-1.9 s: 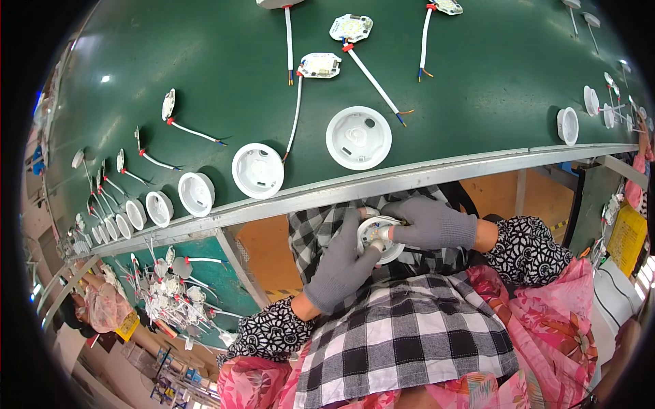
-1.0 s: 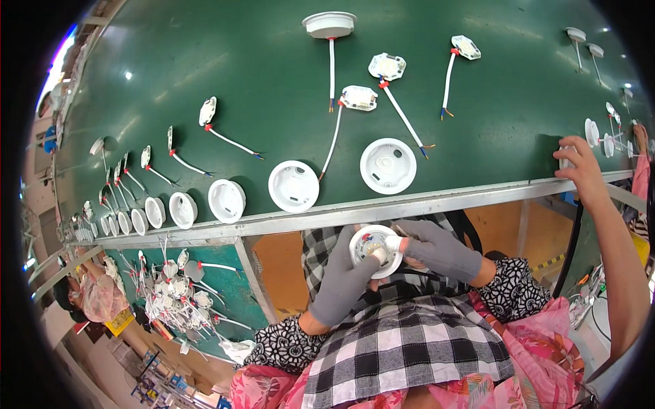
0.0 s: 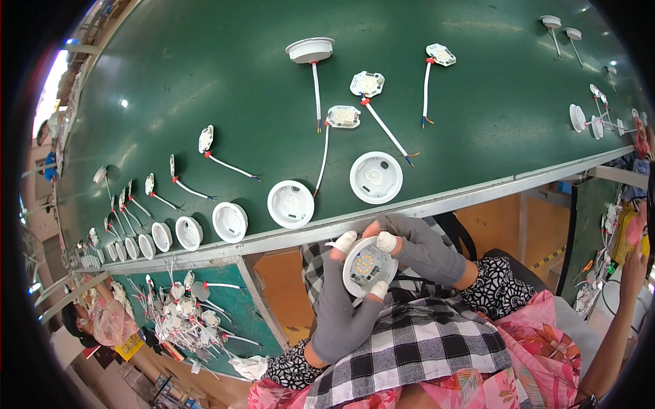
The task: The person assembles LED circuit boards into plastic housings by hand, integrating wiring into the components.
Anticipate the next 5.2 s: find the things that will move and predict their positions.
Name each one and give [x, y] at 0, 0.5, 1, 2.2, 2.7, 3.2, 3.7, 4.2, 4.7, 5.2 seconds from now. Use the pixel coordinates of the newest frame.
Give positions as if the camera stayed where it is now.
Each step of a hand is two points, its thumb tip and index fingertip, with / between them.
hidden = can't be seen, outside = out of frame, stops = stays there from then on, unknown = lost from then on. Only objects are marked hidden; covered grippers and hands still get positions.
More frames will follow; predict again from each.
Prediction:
white round housing with LED board and cable: [369, 268] [368, 269] [367, 268] [368, 267] [377, 288] [370, 284] [374, 288] [373, 286] [374, 285] [367, 277]
thin metal tool: [391, 224] [393, 227] hidden hidden hidden [383, 279] hidden hidden hidden hidden
left hand: [379, 286]/[351, 238] [376, 287]/[346, 236] [377, 287]/[351, 235] [366, 279]/[360, 237] [372, 283]/[362, 261] [368, 281]/[367, 271] [373, 280]/[372, 275] [377, 279]/[372, 274] [378, 280]/[373, 273] [361, 287]/[351, 258]
right hand: [380, 238]/[366, 244] [380, 240]/[367, 246] [378, 234]/[372, 251] [382, 244]/[374, 246] [372, 278]/[376, 262] [403, 287]/[399, 275] [397, 289]/[397, 277] [396, 285]/[399, 277] [393, 284]/[391, 269] [380, 282]/[383, 274]

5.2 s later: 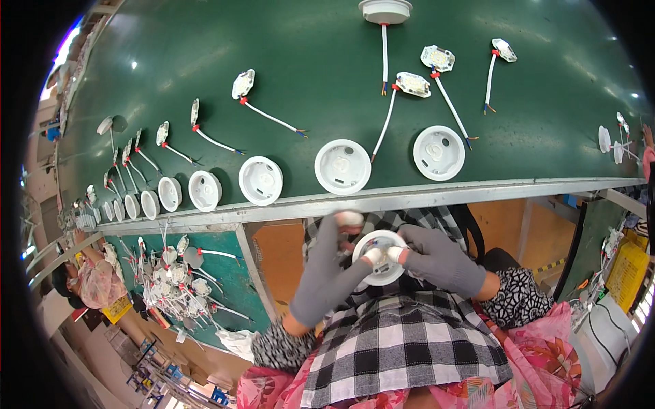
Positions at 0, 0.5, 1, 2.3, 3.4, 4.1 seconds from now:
white round housing with LED board and cable: [380, 258] [367, 267] [393, 273] [395, 268] [481, 113] [560, 20]
thin metal tool: hidden [407, 241] [407, 263] hidden hidden hidden
left hand: [372, 267]/[365, 236] [367, 261]/[376, 249] [396, 266]/[396, 253] [396, 266]/[392, 256] [372, 173]/[373, 132] [399, 179]/[392, 170]
right hand: [393, 264]/[395, 257] [414, 254]/[413, 251] [423, 274]/[425, 263] [414, 269]/[414, 259] [513, 135]/[510, 120] [549, 35]/[553, 36]

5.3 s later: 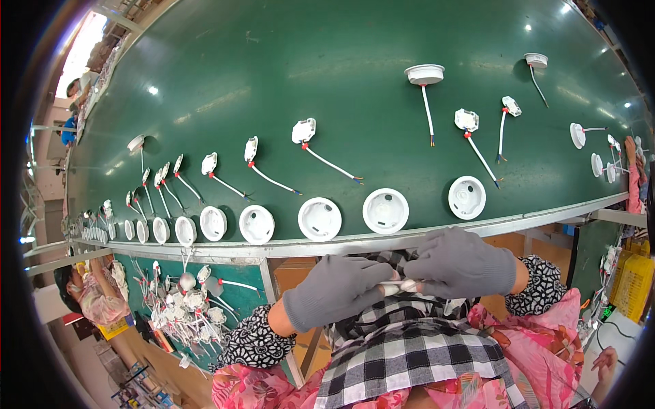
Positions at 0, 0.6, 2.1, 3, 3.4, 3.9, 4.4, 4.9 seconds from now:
LED board with white cable: [409, 285] [471, 304] [412, 288] [459, 211] [413, 201] [439, 203] [460, 225] [475, 280]
white round plastic housing: [319, 219] [319, 219] [319, 219] [320, 222] [360, 224] [407, 259] [395, 264] [361, 255]
thin metal tool: hidden hidden hidden hidden hidden [476, 208] [475, 230] [473, 250]
left hand: [384, 288]/[385, 278] [351, 273]/[348, 257] [374, 309]/[385, 298] [306, 216]/[312, 197] [344, 233]/[347, 205] [411, 288]/[390, 221] [410, 296]/[387, 230] [388, 280]/[353, 225]
right hand: [417, 288]/[421, 274] [434, 288]/[439, 282] [416, 301]/[406, 289] [471, 211]/[450, 207] [410, 208]/[405, 189] [439, 218]/[421, 192] [471, 232]/[452, 222] [474, 292]/[467, 283]

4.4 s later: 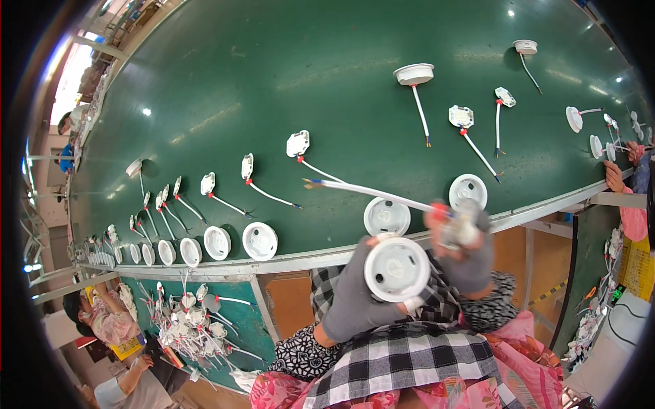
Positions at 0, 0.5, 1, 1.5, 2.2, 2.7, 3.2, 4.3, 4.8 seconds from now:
LED board with white cable: [457, 225] [478, 278] [453, 264] [366, 261] [382, 248] [353, 247] [408, 224] [448, 257] [433, 269]
white round plastic housing: [396, 269] [362, 262] [389, 260] [365, 262] [381, 251] [352, 250] [407, 226] [440, 256] [432, 266]
white round plastic housing: [468, 192] [468, 192] [468, 192] [468, 192] [574, 156] [601, 156] [601, 156] hidden hidden
white round plastic housing: [387, 217] [387, 217] [387, 217] [387, 217] [387, 217] [424, 211] [568, 168] [577, 162] [577, 162]
thin metal tool: [473, 228] [473, 248] [472, 266] hidden hidden hidden hidden [467, 240] [462, 248]
left hand: [414, 299]/[386, 236] [391, 285]/[352, 234] [401, 280]/[381, 237] [402, 283]/[343, 233] [411, 267]/[370, 227] [390, 267]/[312, 229] [443, 244]/[403, 190] [422, 274]/[424, 259] [404, 287]/[399, 248]
right hand: [468, 231]/[449, 222] [477, 290]/[470, 282] [463, 278]/[447, 255] [517, 182]/[519, 177] [579, 169]/[580, 176] [456, 202]/[459, 200] [568, 181]/[571, 181] [465, 257]/[450, 243] [464, 296]/[444, 224]

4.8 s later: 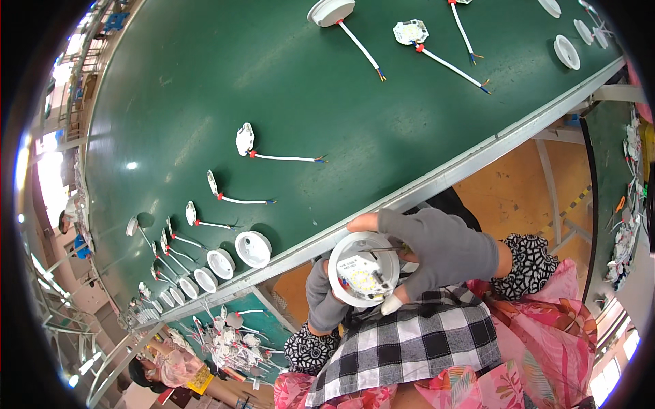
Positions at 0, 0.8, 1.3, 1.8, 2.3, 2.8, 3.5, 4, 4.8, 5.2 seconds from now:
LED board with white cable: [362, 275] [364, 285] [365, 283] [360, 292] [358, 266] [385, 305] [405, 307] [409, 305] [382, 277] [364, 286]
white round plastic housing: [363, 269] [361, 278] [363, 279] [363, 283] [356, 265] [393, 304] [410, 301] [415, 301] [375, 275] [365, 282]
thin metal tool: [387, 249] [375, 260] [378, 263] [380, 270] hidden hidden hidden hidden hidden hidden
left hand: [342, 295]/[328, 250] [333, 286]/[340, 265] [348, 291]/[351, 271] [348, 289]/[347, 276] [333, 286]/[337, 275] [380, 313]/[379, 307] [396, 316]/[397, 305] [399, 313]/[405, 309] [339, 298]/[318, 262] [355, 294]/[343, 257]
right hand: [395, 315]/[356, 221] [393, 311]/[351, 235] [390, 315]/[355, 231] [393, 315]/[355, 236] [408, 270]/[388, 209] [401, 324]/[391, 281] [423, 322]/[402, 283] [424, 319]/[402, 281] [388, 267]/[381, 253] [386, 278]/[382, 256]

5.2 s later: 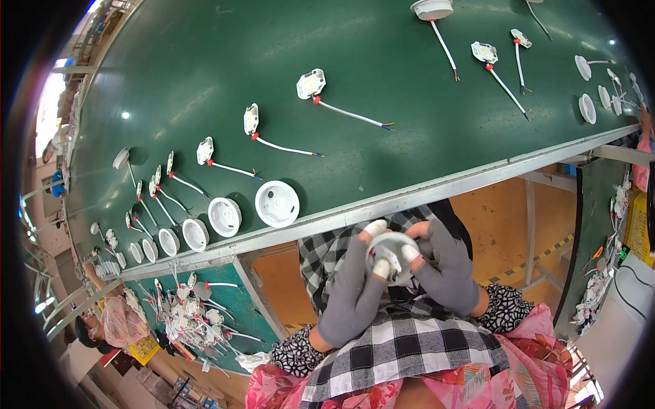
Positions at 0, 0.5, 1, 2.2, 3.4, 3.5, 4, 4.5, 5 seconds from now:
white round plastic housing: [392, 258] [392, 260] [389, 270] [390, 267] [399, 270] [398, 271] [397, 273] [400, 268] [401, 268]
left hand: [381, 267]/[375, 227] [374, 270]/[369, 231] [372, 273]/[380, 240] [374, 283]/[379, 241] [390, 278]/[392, 245] [389, 281]/[394, 244] [391, 278]/[395, 247] [393, 273]/[396, 249] [393, 270]/[399, 248]
right hand: [413, 256]/[411, 235] [406, 255]/[410, 246] [399, 263]/[403, 259] [403, 264]/[410, 258] [403, 265]/[410, 263] [403, 265]/[409, 263] [401, 267]/[407, 262] [406, 263]/[412, 262] [405, 261]/[414, 262]

